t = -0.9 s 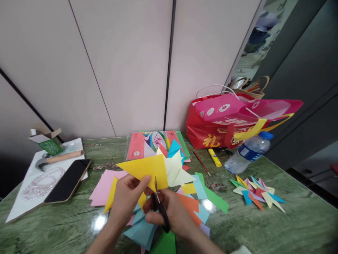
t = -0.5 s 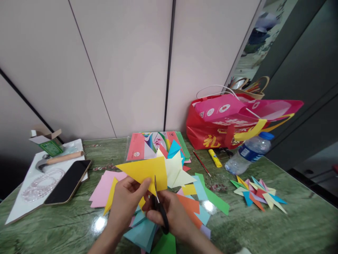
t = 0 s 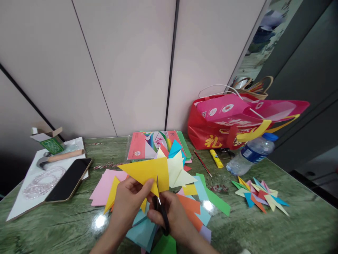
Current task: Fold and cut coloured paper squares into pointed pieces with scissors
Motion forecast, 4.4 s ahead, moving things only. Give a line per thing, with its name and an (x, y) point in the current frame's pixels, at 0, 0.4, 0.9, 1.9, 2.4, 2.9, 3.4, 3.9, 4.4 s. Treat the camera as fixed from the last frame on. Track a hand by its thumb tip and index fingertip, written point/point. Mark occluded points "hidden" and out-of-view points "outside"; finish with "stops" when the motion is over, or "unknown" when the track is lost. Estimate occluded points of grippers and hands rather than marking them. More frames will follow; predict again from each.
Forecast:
black-handled scissors: (161, 207) (161, 207) (160, 211) (164, 211) (163, 213) (163, 212) (164, 209) (164, 211) (166, 215)
folded yellow paper: (146, 171) (145, 171) (143, 173) (145, 176) (141, 177) (141, 178) (144, 181) stops
left hand: (154, 181)/(152, 186) (155, 181)/(153, 187) (148, 177)/(148, 184) (153, 180)/(152, 188) (149, 177)/(149, 189) (152, 178)/(149, 192) (155, 181)/(153, 191) (155, 182)/(153, 191) (156, 181)/(154, 188)
right hand: (146, 215)/(152, 206) (145, 213)/(152, 206) (143, 217)/(149, 203) (147, 215)/(152, 206) (142, 222)/(149, 202) (146, 217)/(150, 197) (146, 224)/(153, 209) (146, 225)/(153, 205) (148, 205)/(149, 195)

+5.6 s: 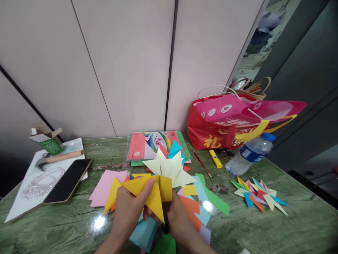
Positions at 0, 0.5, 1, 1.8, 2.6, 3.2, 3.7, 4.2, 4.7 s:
black-handled scissors: (165, 215) (165, 216) (166, 211) (180, 176) (174, 172) (173, 172) (172, 172) (163, 186) (170, 182)
folded yellow paper: (145, 186) (144, 187) (146, 188) (141, 187) (133, 185) stops
yellow paper strip: hidden hidden (168, 186) (205, 175) stops
folded cream paper: (167, 167) (167, 167) (167, 167) (167, 167) (167, 167) (167, 167) (167, 167) (158, 173) (146, 172)
left hand: (156, 180)/(155, 198) (156, 181)/(155, 200) (157, 181)/(155, 204) (138, 181)/(136, 171) (160, 187)/(162, 185) (161, 190)/(164, 184) (162, 190)/(166, 185) (157, 178)/(159, 167) (136, 168)/(137, 163)
right hand: (143, 209)/(142, 194) (149, 191)/(141, 191) (150, 196)/(148, 198) (171, 174)/(175, 171) (170, 172)/(171, 169) (169, 171)/(170, 169) (169, 171)/(169, 168) (161, 182)/(159, 179) (166, 185)/(166, 179)

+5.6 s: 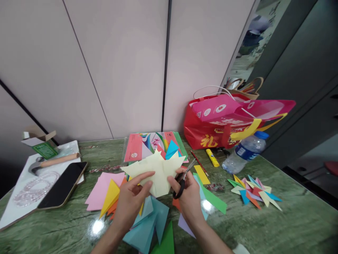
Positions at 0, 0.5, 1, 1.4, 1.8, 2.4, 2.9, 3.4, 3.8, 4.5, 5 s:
black-handled scissors: (182, 180) (156, 212) (157, 213) (157, 212) stops
folded cream paper: (151, 174) (131, 164) (134, 166) (138, 165) (141, 170) stops
left hand: (155, 183)/(154, 173) (138, 175)/(129, 159) (146, 181)/(133, 159) (141, 180)/(132, 160) (146, 181)/(141, 163) (149, 181)/(141, 163) (149, 182)/(141, 163) (149, 182)/(141, 163) (149, 181)/(140, 163) (148, 182)/(140, 162) (143, 180)/(139, 164)
right hand: (169, 176)/(176, 174) (138, 234)/(146, 208) (141, 235)/(147, 212) (142, 233)/(146, 211) (143, 232)/(145, 212) (143, 231)/(146, 210) (142, 231)/(147, 210) (143, 232)/(147, 213) (142, 233)/(148, 214) (142, 227)/(149, 216) (140, 228)/(147, 211)

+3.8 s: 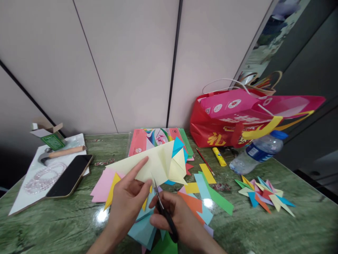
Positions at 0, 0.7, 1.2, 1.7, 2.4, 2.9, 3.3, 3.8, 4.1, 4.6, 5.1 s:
folded cream paper: (145, 164) (144, 165) (146, 163) (151, 168) (151, 169) (151, 168) (154, 173) (154, 173) (154, 172) (150, 174) (150, 175)
left hand: (154, 177)/(145, 157) (153, 178)/(145, 157) (148, 175)/(143, 159) (155, 179)/(152, 162) (154, 180)/(152, 163) (155, 180)/(153, 163) (159, 184)/(159, 167) (160, 185)/(159, 167) (159, 185)/(159, 167) (151, 177)/(150, 161) (149, 177)/(148, 165)
right hand: (146, 229)/(152, 210) (146, 223)/(153, 211) (144, 224)/(151, 206) (147, 226)/(153, 202) (146, 221)/(155, 206) (147, 217)/(155, 205) (147, 220)/(158, 208) (148, 218)/(156, 205) (148, 214)/(154, 204) (148, 217)/(154, 203) (150, 224)/(152, 202)

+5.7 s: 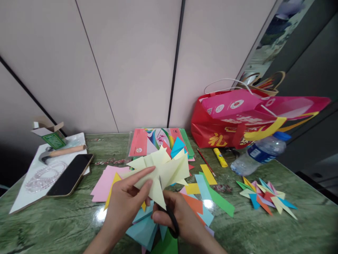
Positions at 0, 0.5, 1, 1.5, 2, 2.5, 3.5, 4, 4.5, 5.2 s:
black-handled scissors: (168, 211) (169, 211) (170, 211) (170, 210) (170, 211) (171, 212) (172, 209) (170, 207) (169, 191) (178, 181)
folded cream paper: (152, 181) (152, 181) (154, 182) (155, 183) (155, 184) (155, 184) (157, 188) (155, 187) (133, 193) (127, 191)
cream paper offcut: hidden hidden hidden hidden hidden hidden (178, 170) (172, 174) (172, 174) (166, 176)
left hand: (154, 181)/(155, 169) (155, 183)/(157, 171) (157, 184)/(158, 172) (158, 186)/(160, 172) (158, 186)/(159, 172) (157, 186)/(159, 172) (160, 190)/(162, 175) (158, 185)/(159, 172) (136, 189)/(142, 162) (161, 201)/(168, 196)
right hand: (152, 220)/(154, 213) (156, 219)/(154, 214) (153, 220)/(155, 206) (150, 221)/(156, 205) (150, 220)/(155, 206) (148, 218)/(156, 207) (146, 217)/(160, 205) (150, 204)/(155, 203) (157, 187)/(162, 188) (167, 176)/(166, 176)

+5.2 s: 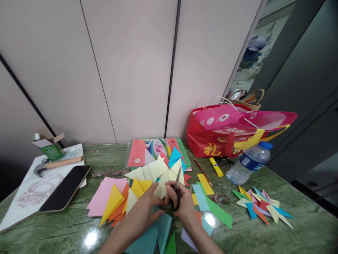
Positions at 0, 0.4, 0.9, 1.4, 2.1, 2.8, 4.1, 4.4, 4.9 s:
black-handled scissors: (176, 190) (186, 186) (180, 191) (180, 190) (184, 189) (184, 187) (164, 211) stops
cream paper offcut: (165, 185) (154, 171) (164, 182) (162, 195) (166, 202) (167, 211) (154, 176) stops
left hand: (160, 212)/(167, 207) (152, 184)/(155, 178) (160, 189)/(155, 180) (156, 189)/(150, 193) (160, 208)/(162, 194) (158, 216)/(172, 210) (150, 193)/(151, 177) stops
right hand: (166, 185)/(165, 186) (175, 182)/(176, 180) (167, 187)/(168, 181) (168, 188)/(170, 180) (172, 185)/(175, 178) (173, 183)/(178, 178) (153, 223)/(154, 210) (152, 225)/(153, 209) (152, 227)/(154, 211)

